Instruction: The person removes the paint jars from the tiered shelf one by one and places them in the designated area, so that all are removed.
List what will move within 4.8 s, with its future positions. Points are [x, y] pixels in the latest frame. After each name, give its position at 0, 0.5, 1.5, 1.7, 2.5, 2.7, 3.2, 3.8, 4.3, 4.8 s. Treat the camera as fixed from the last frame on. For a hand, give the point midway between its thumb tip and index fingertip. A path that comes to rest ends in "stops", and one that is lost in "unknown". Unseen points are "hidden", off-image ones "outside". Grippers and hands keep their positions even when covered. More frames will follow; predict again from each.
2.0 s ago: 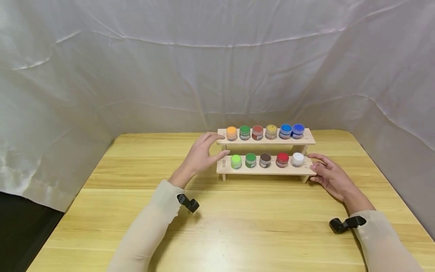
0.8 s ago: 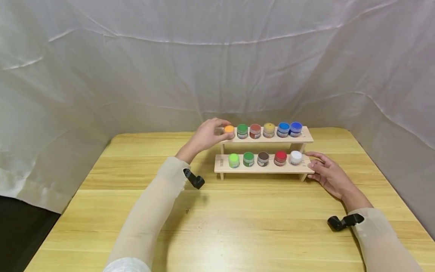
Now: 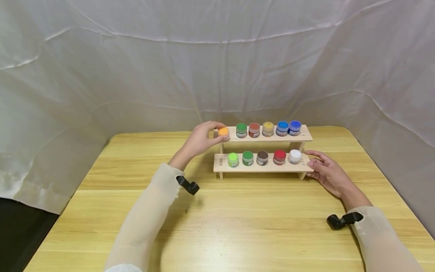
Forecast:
orange paint jar: hidden [214, 147] [200, 166] [200, 168] [202, 170] stops

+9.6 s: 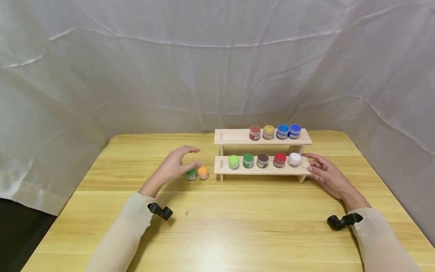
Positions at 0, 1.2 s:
left hand: [202, 157] [248, 130]

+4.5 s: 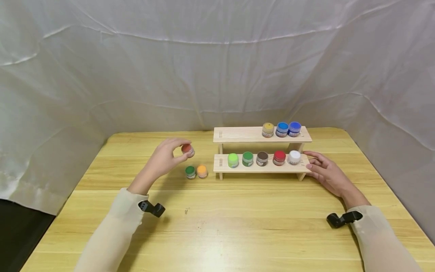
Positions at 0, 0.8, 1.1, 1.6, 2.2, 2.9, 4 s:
reddish-brown paint jar: [188, 150] [177, 163] [176, 168] [178, 172] [178, 174] [178, 174] hidden
left hand: [193, 148] [181, 161] [180, 166] [181, 171] [182, 168] [200, 152] [248, 131]

